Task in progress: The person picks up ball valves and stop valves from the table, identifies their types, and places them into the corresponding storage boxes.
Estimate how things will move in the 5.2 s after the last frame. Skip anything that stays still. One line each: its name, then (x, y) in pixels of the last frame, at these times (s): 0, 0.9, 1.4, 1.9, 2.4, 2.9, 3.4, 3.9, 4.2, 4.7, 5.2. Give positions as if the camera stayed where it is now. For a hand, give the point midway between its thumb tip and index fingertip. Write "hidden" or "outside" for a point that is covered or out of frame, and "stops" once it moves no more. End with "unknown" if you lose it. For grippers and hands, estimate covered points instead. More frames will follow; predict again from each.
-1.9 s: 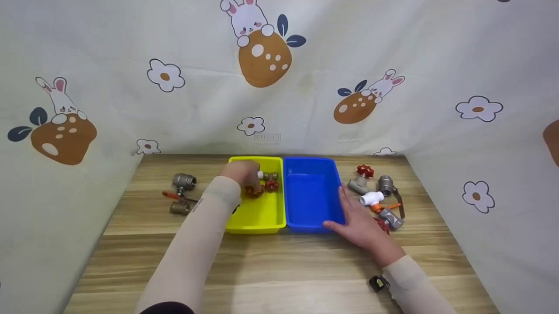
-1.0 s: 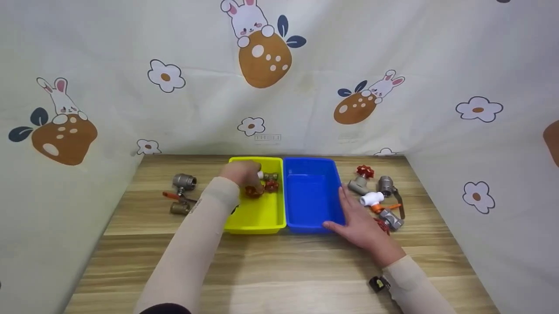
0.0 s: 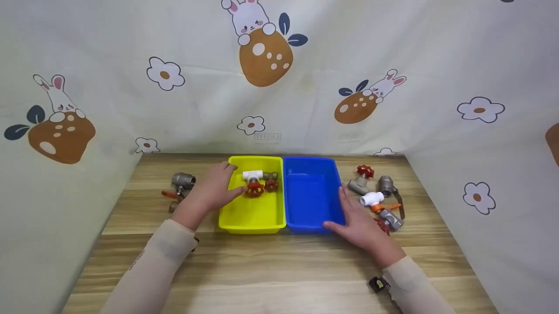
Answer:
left hand: (238, 181) (235, 200) stops

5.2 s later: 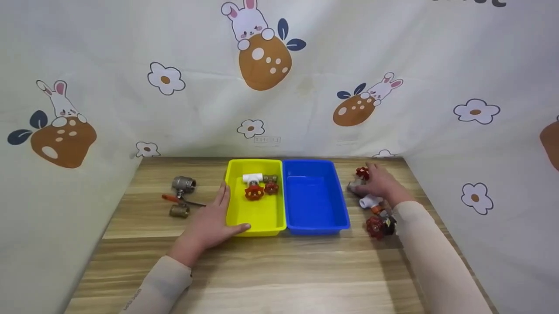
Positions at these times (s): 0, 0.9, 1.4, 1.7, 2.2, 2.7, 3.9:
gray stop valve with red handwheel: (359, 181) (356, 183) (355, 182) (356, 182) (355, 182) (356, 178) (348, 169)
right hand: (355, 177) (352, 180) (351, 184) (351, 188) (351, 186) (352, 180) (341, 171)

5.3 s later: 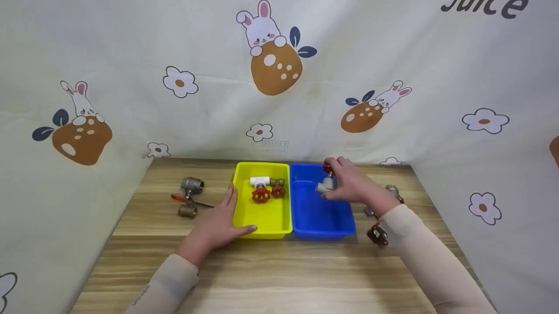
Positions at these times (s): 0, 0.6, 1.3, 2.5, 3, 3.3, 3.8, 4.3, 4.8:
gray stop valve with red handwheel: (328, 180) (312, 184) (293, 189) (265, 198) (257, 202) (253, 204) (249, 206) (247, 210) (244, 212)
right hand: (319, 182) (303, 187) (284, 192) (258, 200) (250, 206) (247, 207) (244, 210) (241, 213) (239, 214)

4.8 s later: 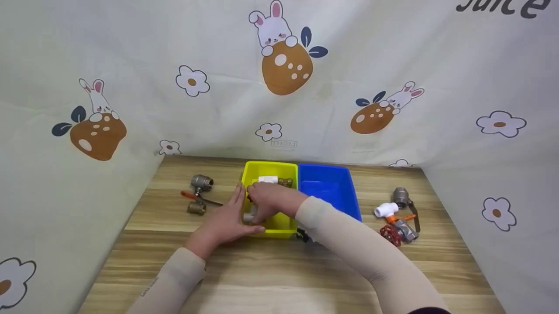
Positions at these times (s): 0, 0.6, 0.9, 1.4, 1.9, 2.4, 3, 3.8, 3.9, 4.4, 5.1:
right hand: (247, 212) (243, 210) (243, 209) (243, 209) (242, 210) (245, 212) (252, 204) (287, 202) (292, 202) (319, 196) (358, 194)

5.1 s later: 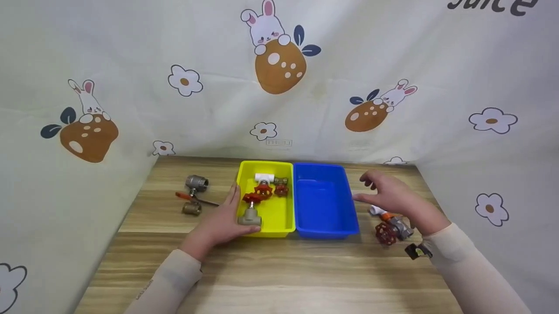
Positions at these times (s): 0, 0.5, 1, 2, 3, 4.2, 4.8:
steel stop valve with red handwheel: (393, 231) (393, 231) (393, 231) (388, 229) (387, 229) (388, 223) (384, 215)
right hand: (353, 192) (369, 202) (385, 215) (386, 230) (385, 228) (384, 224) (379, 215)

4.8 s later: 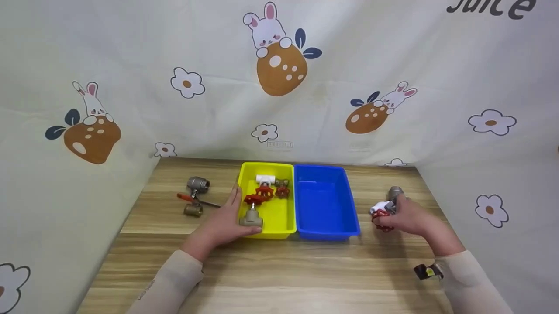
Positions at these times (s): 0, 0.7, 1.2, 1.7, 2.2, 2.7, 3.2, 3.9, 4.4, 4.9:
steel stop valve with red handwheel: (385, 215) (377, 205) (369, 199) (359, 196) (347, 193) (332, 193) (318, 190) (302, 187) (291, 188) (281, 188)
right hand: (380, 216) (369, 206) (360, 197) (350, 195) (338, 193) (323, 191) (309, 190) (293, 188) (283, 190) (273, 190)

